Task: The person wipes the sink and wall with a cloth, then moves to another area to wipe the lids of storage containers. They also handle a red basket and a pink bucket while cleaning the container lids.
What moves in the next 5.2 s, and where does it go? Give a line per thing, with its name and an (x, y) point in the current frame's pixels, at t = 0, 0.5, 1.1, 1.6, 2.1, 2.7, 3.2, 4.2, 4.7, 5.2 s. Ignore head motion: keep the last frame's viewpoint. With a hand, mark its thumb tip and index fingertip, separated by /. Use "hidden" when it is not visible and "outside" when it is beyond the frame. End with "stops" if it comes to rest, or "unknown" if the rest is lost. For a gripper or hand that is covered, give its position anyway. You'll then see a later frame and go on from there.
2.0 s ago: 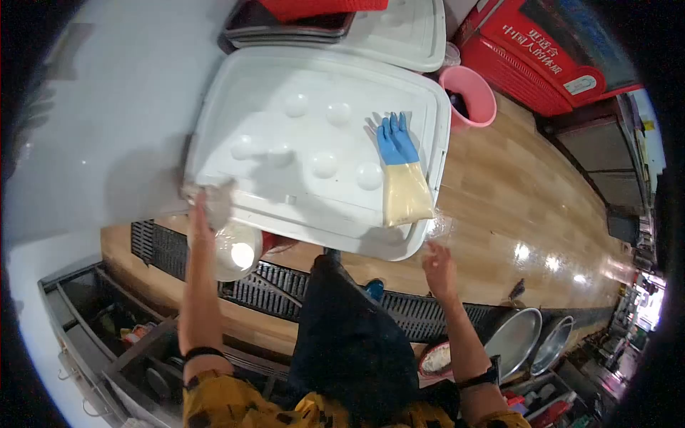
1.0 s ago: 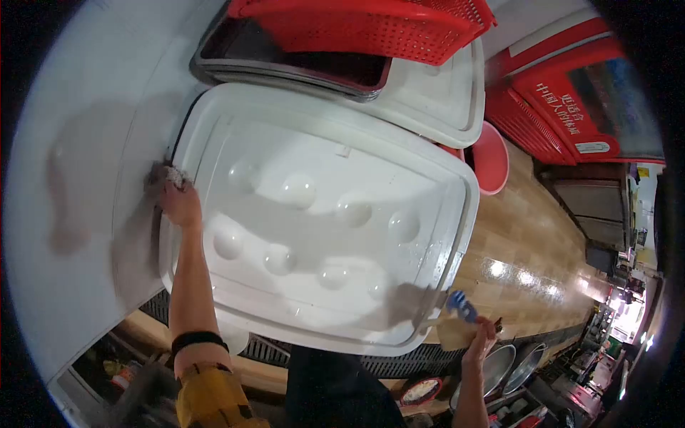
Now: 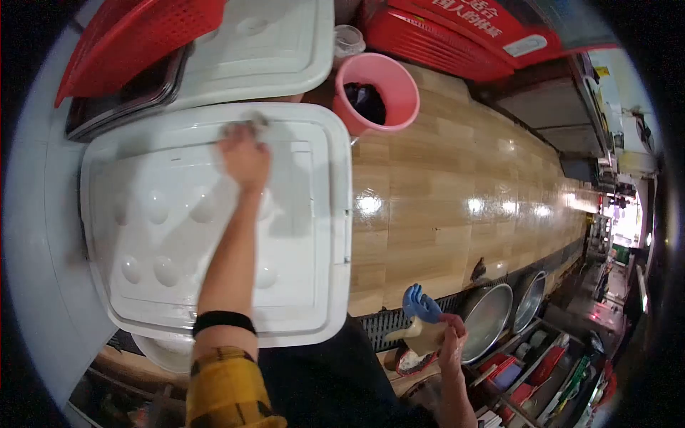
beige cleaning cloth: (248, 126) (326, 262) (377, 349) (305, 380) (281, 369) (150, 422) (170, 406) (176, 391) (415, 382) (504, 345)
blue and cream rubber glove: (422, 323) (450, 326) (428, 335) (434, 323) (380, 325) hidden hidden hidden hidden hidden
left hand: (256, 145)/(248, 131) (334, 291)/(335, 267) (355, 359)/(365, 342) (279, 370)/(301, 356) (261, 362)/(272, 354) (141, 422)/(140, 407) (169, 412)/(160, 395) (160, 390)/(167, 380) (416, 374)/(422, 355) (503, 319)/(502, 313)
right hand: (450, 325)/(442, 320) (474, 326)/(464, 320) (457, 333)/(450, 316) (447, 322)/(454, 297) (404, 340)/(399, 332) unknown

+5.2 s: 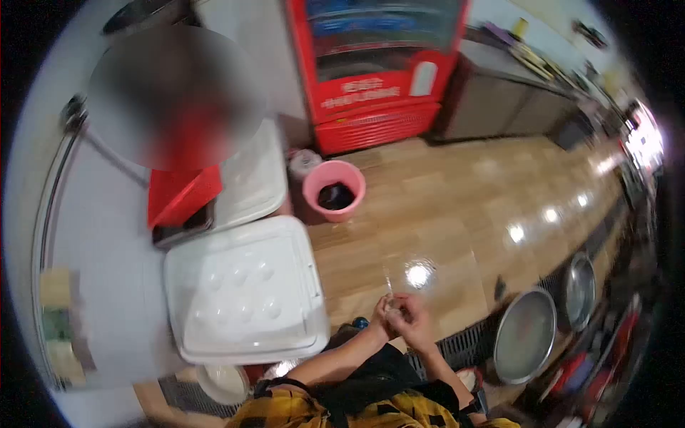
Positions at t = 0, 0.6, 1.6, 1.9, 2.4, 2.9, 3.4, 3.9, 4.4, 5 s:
beige cleaning cloth: (394, 310) hidden hidden hidden hidden (432, 271) (454, 262) (459, 249) (369, 235) (281, 202)
left hand: (394, 294)/(407, 294) (457, 337)/(459, 350) (471, 347)/(469, 338) (466, 340)/(464, 330) (462, 323)/(461, 310) (433, 279)/(430, 264) (435, 268)/(434, 251) (426, 253)/(428, 257) (352, 245)/(352, 239) (273, 222)/(275, 219)
right hand: (390, 313)/(392, 305) (444, 341)/(444, 343) (463, 342)/(467, 341) (452, 327)/(456, 324) (459, 290)/(455, 295) (458, 260)/(451, 272) (482, 258)/(478, 263) (457, 252)/(454, 249) (378, 223)/(374, 222) (298, 187)/(300, 185)

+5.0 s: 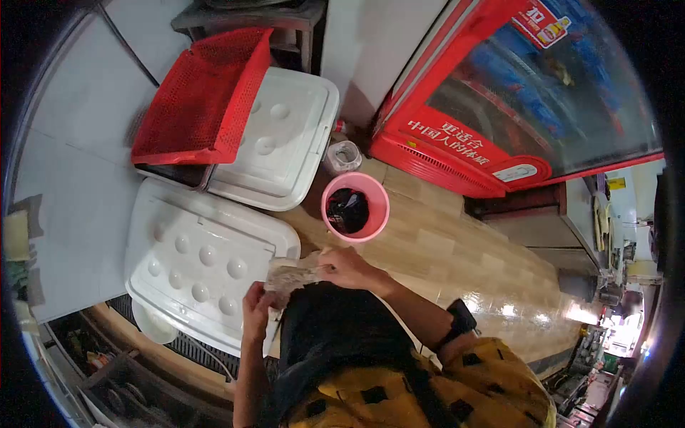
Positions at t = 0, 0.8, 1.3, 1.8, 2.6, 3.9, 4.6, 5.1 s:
beige cleaning cloth: (291, 276) (284, 102) (298, 107) (269, 164) (280, 174) (299, 72) (308, 81) (273, 129)
red perforated plastic basket: (205, 101) (205, 101) (205, 101) (205, 101) (205, 101) (205, 101) (217, 109) (186, 132)
left hand: (272, 296)/(275, 290) (263, 113)/(261, 101) (273, 226)/(272, 221) (269, 225)/(270, 225) (271, 274)/(274, 273) (243, 219)/(246, 222) (238, 207)/(243, 209) (247, 215)/(253, 213)
right hand: (320, 272)/(324, 268) (313, 105)/(310, 103) (283, 105)/(293, 89) (264, 186)/(254, 173) (280, 195)/(278, 176) (307, 77)/(308, 66) (277, 87)/(280, 76) (258, 181)/(256, 176)

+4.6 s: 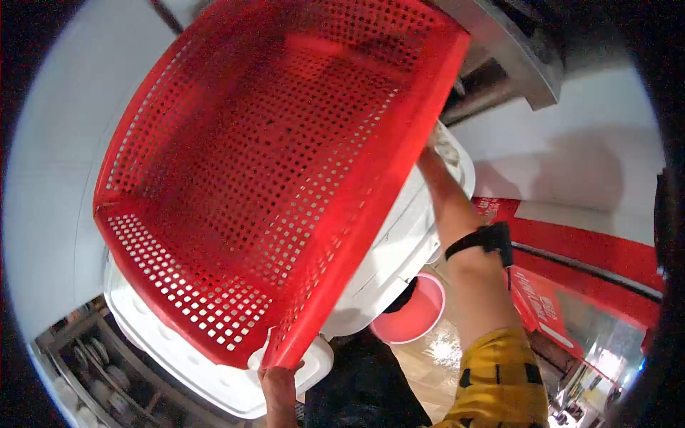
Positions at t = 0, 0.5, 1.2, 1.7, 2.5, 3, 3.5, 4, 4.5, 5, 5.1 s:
beige cleaning cloth: (445, 148) (363, 222) (244, 322) (133, 238) (205, 379) (208, 408) (152, 355) (114, 252) (171, 254) (238, 361) (190, 354)
red perforated plastic basket: (273, 171) (217, 175) stops
left hand: (276, 353)/(279, 344) (286, 362)/(293, 354) (228, 410)/(225, 407) (210, 400)/(219, 398) (215, 404)/(220, 396) (202, 396)/(213, 393) (205, 390)/(215, 389) (201, 391)/(210, 390) stops
right hand: (392, 125)/(404, 106) (311, 300)/(309, 286) (245, 339)/(238, 322) (129, 251)/(128, 233) (224, 399)/(219, 395) (204, 405)/(203, 403) (154, 364)/(146, 357) (114, 256)/(108, 242) (183, 268)/(176, 250) (244, 369)/(238, 358) (202, 363)/(195, 353)

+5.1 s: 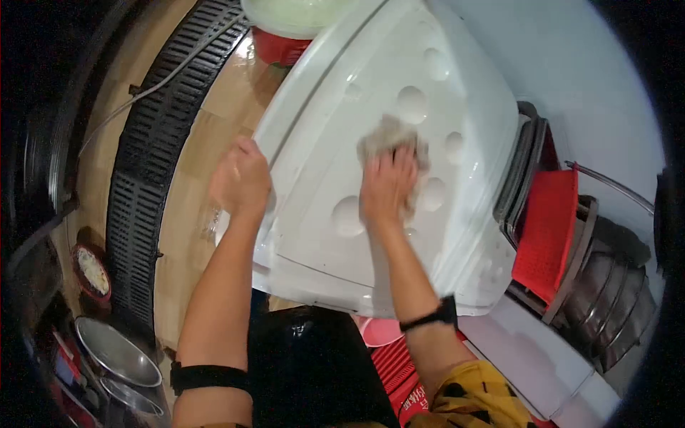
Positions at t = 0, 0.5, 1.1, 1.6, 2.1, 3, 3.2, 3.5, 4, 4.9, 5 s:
beige cleaning cloth: (393, 152) (322, 173) (379, 273) (379, 303) (340, 327) (346, 314) (349, 313) (347, 320) (324, 339) (329, 319) (341, 322)
left hand: (246, 145)/(242, 159) (251, 145)/(246, 152) (256, 141)/(240, 149) (254, 137)/(235, 144) (305, 338)/(306, 320) (344, 326)/(357, 317) (344, 329)/(358, 318) (349, 331)/(363, 322) (321, 335)/(324, 329) (337, 329)/(350, 318) (344, 331)/(357, 321)
right hand: (373, 172)/(386, 158) (283, 214)/(287, 198) (370, 302)/(378, 295) (345, 309)/(352, 303) (315, 367)/(319, 357) (417, 287)/(425, 279) stops

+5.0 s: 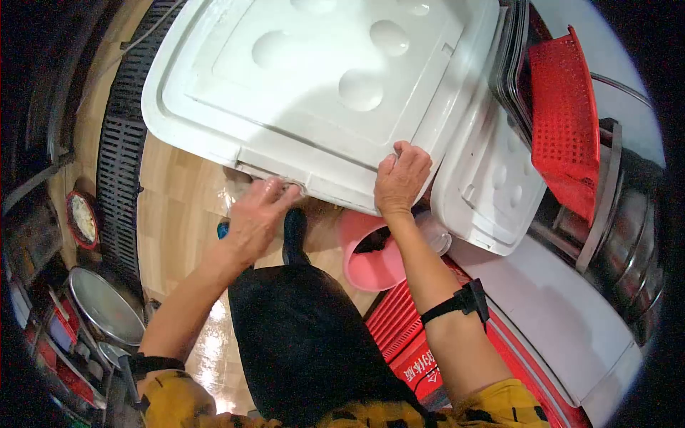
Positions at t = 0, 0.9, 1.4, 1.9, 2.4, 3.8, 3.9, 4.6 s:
beige cleaning cloth: (268, 188) (242, 184) (285, 198) (303, 251) (315, 316) (466, 186) (465, 199) (522, 234)
left hand: (275, 207)/(292, 189) (244, 205)/(244, 169) (300, 214)/(302, 184) (297, 256)/(303, 242) (304, 322)/(313, 298) (432, 167)/(454, 151) (431, 172)/(454, 157) (434, 175)/(446, 148)
right hand: (391, 160)/(400, 146) (389, 160)/(399, 145) (392, 159)/(402, 146) (388, 168)/(398, 154) (350, 295)/(326, 276) (460, 195)/(468, 189) (459, 213)/(466, 207) (525, 237)/(529, 237)

